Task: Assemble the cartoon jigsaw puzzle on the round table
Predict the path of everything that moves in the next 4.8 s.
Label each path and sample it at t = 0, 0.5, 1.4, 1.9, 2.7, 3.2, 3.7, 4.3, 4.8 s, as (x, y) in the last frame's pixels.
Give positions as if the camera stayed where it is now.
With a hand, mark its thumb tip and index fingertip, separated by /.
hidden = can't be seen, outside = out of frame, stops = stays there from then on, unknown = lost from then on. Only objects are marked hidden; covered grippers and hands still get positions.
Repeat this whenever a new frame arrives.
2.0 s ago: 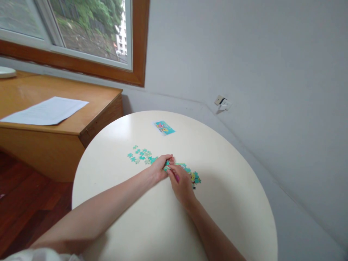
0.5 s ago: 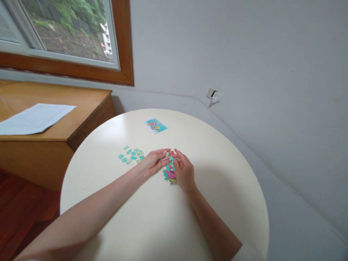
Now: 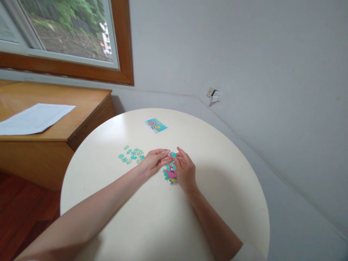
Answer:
teal jigsaw piece: (174, 155) (177, 153) (192, 154) (190, 156) (189, 157) (188, 158) stops
small bunch of teal jigsaw pieces: (166, 156) (167, 156) (163, 157) stops
left hand: (167, 153)/(169, 152) (167, 154)/(167, 153) (167, 155)/(167, 152) (165, 153)/(165, 152) (163, 151)/(162, 152) (164, 149)/(160, 152) (164, 150)/(162, 153) (163, 152)/(164, 152) (163, 152)/(165, 151)
right hand: (175, 158)/(176, 147) (177, 157)/(177, 150) (193, 153)/(192, 150) (191, 155)/(190, 151) (189, 155)/(187, 154) stops

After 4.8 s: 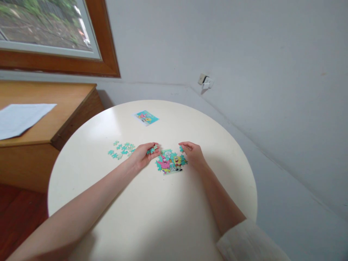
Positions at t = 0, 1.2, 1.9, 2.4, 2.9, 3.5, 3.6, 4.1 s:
teal jigsaw piece: (182, 149) (188, 155) (187, 157) (187, 159) stops
right hand: (181, 146)/(179, 146) (187, 151)/(184, 150) (187, 154)/(183, 154) (188, 157)/(183, 157) stops

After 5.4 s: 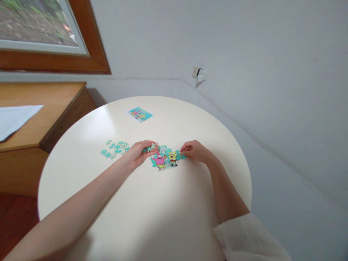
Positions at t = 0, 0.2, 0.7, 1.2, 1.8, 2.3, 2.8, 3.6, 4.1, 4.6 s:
right hand: (181, 154)/(181, 154) (182, 154)/(181, 154) (182, 152)/(181, 152) (186, 156)/(183, 153) (184, 151)/(184, 150) (189, 139)/(191, 141) (190, 140)/(193, 142) (188, 141)/(191, 143) stops

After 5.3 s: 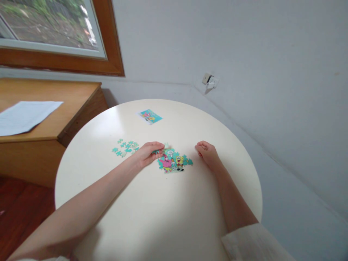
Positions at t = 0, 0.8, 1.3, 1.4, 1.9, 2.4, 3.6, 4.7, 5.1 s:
pale green jigsaw piece: (166, 146) (171, 150) (171, 151) (171, 151) (176, 149) (192, 143) (193, 166) stops
left hand: (163, 147)/(162, 147) (169, 152)/(168, 152) (170, 152)/(168, 152) (170, 152)/(168, 152) (169, 151)/(169, 151) (162, 147)/(164, 145) stops
right hand: (195, 147)/(197, 149) (182, 152)/(183, 153) (173, 156)/(171, 148) (174, 155)/(171, 148) (178, 152)/(176, 148) (191, 145)/(192, 142) (194, 165)/(195, 165) stops

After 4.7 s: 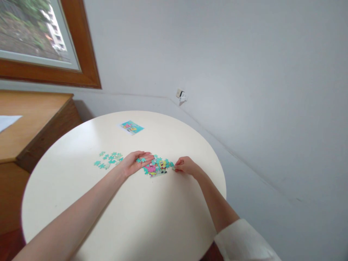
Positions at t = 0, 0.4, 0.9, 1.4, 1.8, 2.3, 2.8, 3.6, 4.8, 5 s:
small bunch of teal jigsaw pieces: (141, 160) (141, 160) (141, 160) (141, 160) (141, 160) (142, 159) (145, 158) (145, 157) (147, 157) (148, 157)
right hand: (174, 169)/(176, 169) (174, 169)/(176, 169) (173, 169)/(176, 168) (174, 170)/(177, 168) (173, 170)/(176, 167) (193, 156)/(195, 161) stops

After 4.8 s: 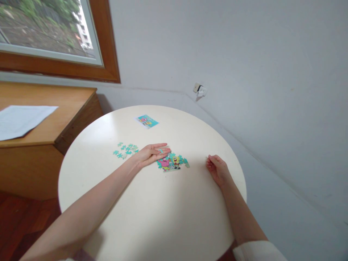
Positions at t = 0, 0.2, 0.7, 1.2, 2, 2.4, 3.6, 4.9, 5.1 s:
small bunch of teal jigsaw pieces: (162, 151) (162, 151) (162, 150) (163, 150) (163, 151) (164, 153) (152, 147) hidden hidden
left hand: (160, 154)/(167, 145) (161, 153)/(166, 144) (161, 151)/(165, 144) (163, 149)/(164, 149) (163, 150)/(163, 149) (163, 152)/(166, 149) (154, 145)/(155, 142) (149, 138)/(148, 142) (149, 139)/(147, 143)

